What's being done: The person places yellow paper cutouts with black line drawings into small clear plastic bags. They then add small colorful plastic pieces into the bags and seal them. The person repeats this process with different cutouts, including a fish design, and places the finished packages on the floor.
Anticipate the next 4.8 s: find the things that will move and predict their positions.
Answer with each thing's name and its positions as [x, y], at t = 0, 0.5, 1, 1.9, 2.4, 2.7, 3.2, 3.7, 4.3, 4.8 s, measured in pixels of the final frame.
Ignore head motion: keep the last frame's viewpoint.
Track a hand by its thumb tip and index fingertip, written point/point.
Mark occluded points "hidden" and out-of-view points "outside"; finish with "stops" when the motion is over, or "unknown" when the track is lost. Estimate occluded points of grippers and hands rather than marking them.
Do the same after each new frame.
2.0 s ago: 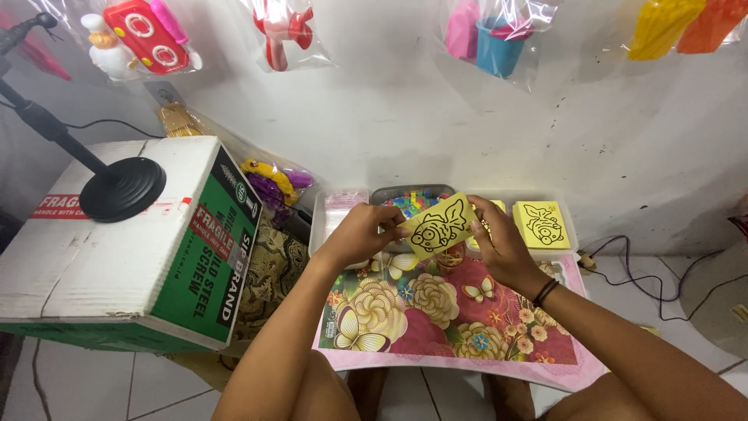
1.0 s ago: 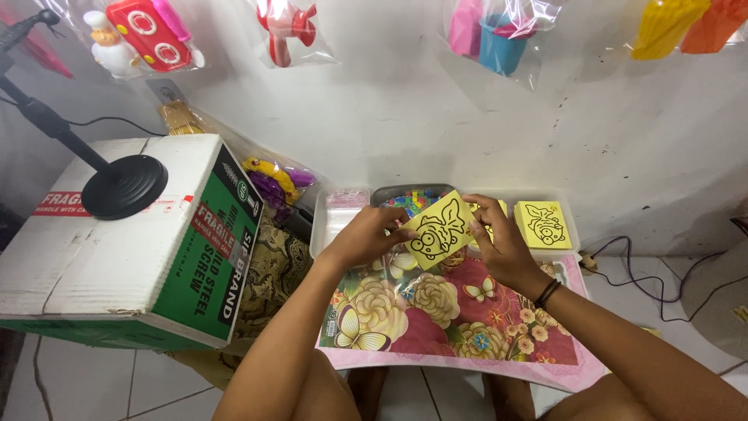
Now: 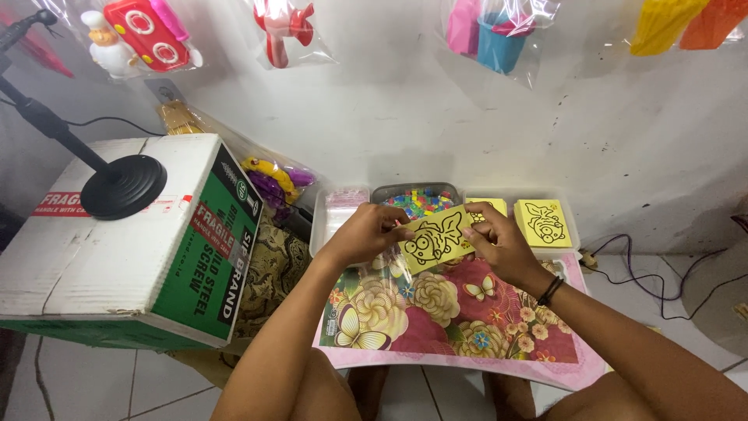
yellow card with fish drawing: [436, 239] [441, 235] [438, 235] [439, 230] [439, 232] [439, 232] [431, 236] [424, 242] [416, 250] [411, 257]
small clear plastic bag: [395, 264] [391, 258] [388, 258] [391, 260] [392, 261] [398, 260] [408, 254] stops
right hand: [472, 230]/[465, 210] [475, 225]/[471, 209] [472, 228]/[465, 210] [475, 219]/[470, 196] [471, 220]/[468, 199] [473, 219]/[468, 200] [471, 224]/[462, 208] [460, 232]/[451, 213] [445, 246]/[439, 221] [445, 248]/[434, 228]

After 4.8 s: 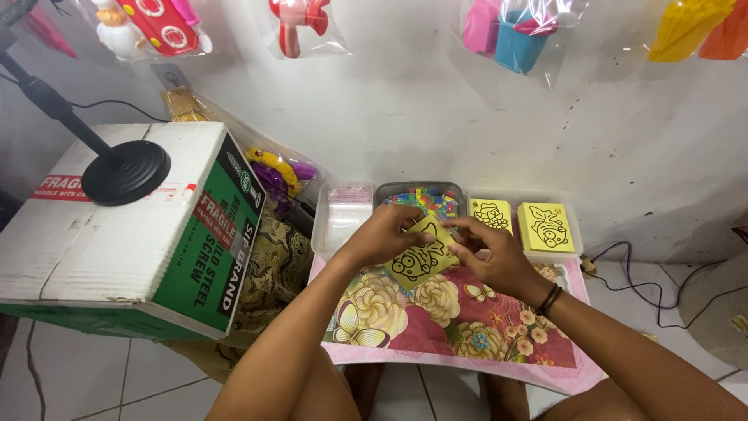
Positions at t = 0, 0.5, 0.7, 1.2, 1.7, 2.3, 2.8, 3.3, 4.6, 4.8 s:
small clear plastic bag: [421, 254] [421, 256] [425, 256] [441, 243] [441, 255] stops
left hand: [428, 238]/[427, 231] [433, 238]/[426, 229] [437, 239]/[427, 237] [420, 258]/[419, 245] [417, 270]/[420, 257] [415, 269]/[423, 255] [419, 266]/[428, 252] stops
right hand: [455, 247]/[445, 226] [453, 249]/[443, 232] [454, 245]/[446, 238] [479, 221]/[467, 221] [462, 242]/[461, 243] [460, 249]/[463, 251] stops

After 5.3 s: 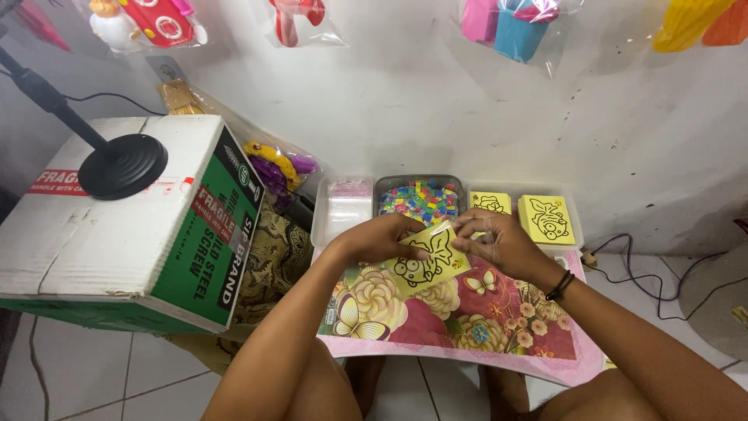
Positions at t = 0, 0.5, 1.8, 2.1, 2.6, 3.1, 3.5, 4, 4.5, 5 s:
yellow card with fish drawing: [428, 256] [417, 255] [397, 242] [400, 245] [400, 245] [401, 247] [401, 247] [414, 227] [410, 230] [409, 231]
small clear plastic bag: [443, 249] [432, 248] [417, 244] [418, 245] [418, 246] [419, 247] [419, 247] [427, 226] [425, 231] [424, 232]
left hand: [421, 255]/[428, 243] [409, 255]/[420, 242] [392, 241]/[397, 231] [395, 246]/[400, 233] [395, 246]/[399, 235] [398, 247]/[402, 236] [399, 247]/[403, 236] [406, 226]/[409, 210] stops
right hand: [457, 241]/[461, 248] [472, 214]/[457, 238] [470, 260]/[455, 243] [461, 269]/[447, 252] [461, 265]/[452, 253] [453, 264]/[477, 268] [454, 261]/[473, 262] [447, 253]/[447, 250] [442, 283]/[442, 280] [444, 288]/[445, 285]

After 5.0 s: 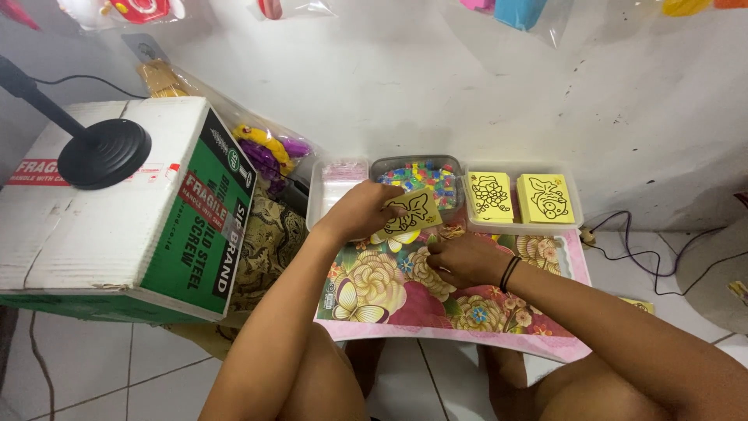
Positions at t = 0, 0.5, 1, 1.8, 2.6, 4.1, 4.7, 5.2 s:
yellow card with fish drawing: [406, 214] [405, 216] [406, 216] [405, 217] [405, 216] [402, 218] [405, 220] [415, 247]
small clear plastic bag: [421, 214] [421, 215] [421, 215] [421, 216] [420, 217] [417, 217] [422, 216] [433, 237]
left hand: [398, 213]/[406, 197] [398, 214]/[406, 196] [398, 215]/[406, 198] [398, 214]/[405, 198] [396, 215]/[405, 198] [391, 216]/[400, 202] [396, 217]/[402, 204] [411, 246]/[414, 241]
right hand: [442, 271]/[443, 267] [443, 271]/[443, 268] [443, 275]/[442, 276] [446, 271]/[444, 274] [437, 281]/[438, 282] [456, 255]/[466, 260] [475, 208]/[477, 203] [449, 230]/[450, 218]

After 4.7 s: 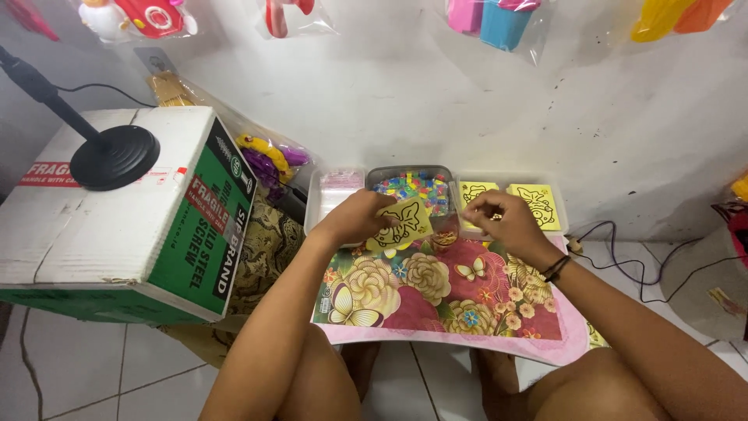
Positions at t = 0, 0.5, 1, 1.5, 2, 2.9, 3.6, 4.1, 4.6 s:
yellow card with fish drawing: [400, 226] [410, 252] [410, 254] [404, 251] [405, 249] stops
small clear plastic bag: [416, 222] [427, 242] [426, 243] [420, 241] [421, 240] stops
left hand: [391, 223]/[397, 211] [405, 250]/[409, 246] [415, 246]/[416, 249] [408, 240]/[411, 245] [409, 238]/[408, 245] [411, 236]/[410, 244] [415, 241]/[415, 238] [409, 254]/[414, 240] [410, 254]/[415, 240]
right hand: [467, 215]/[469, 210] [442, 235]/[443, 224] [438, 240]/[439, 228] [442, 229]/[444, 217] [442, 222]/[444, 214] [443, 222]/[443, 220] [448, 231]/[449, 231] [445, 229]/[444, 226] [441, 236]/[440, 230]

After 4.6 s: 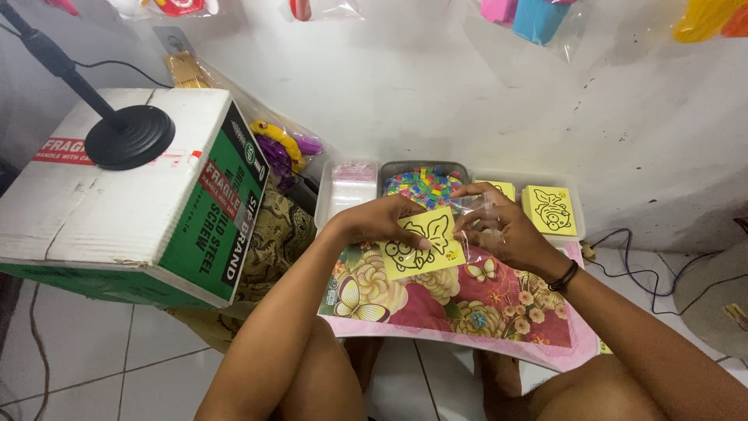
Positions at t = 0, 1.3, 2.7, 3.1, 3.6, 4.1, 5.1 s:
yellow card with fish drawing: [422, 242] [421, 236] [376, 271] [374, 270] [374, 268] [381, 265] [415, 253]
small clear plastic bag: [441, 235] [436, 230] [392, 275] [390, 274] [390, 271] [399, 265] [434, 246]
pinch of small colorful plastic pieces: hidden hidden hidden hidden [440, 210] [460, 247] [441, 237]
left hand: [423, 251]/[429, 238] [424, 242]/[425, 229] [379, 278]/[388, 263] [377, 276]/[387, 261] [377, 275]/[386, 260] [385, 272]/[392, 257] [419, 258]/[423, 247]
right hand: [457, 235]/[456, 229] [470, 230]/[448, 234] [426, 222]/[426, 213] [421, 220]/[432, 210] [444, 218]/[443, 210] [460, 252]/[462, 243] [456, 235]/[467, 216]

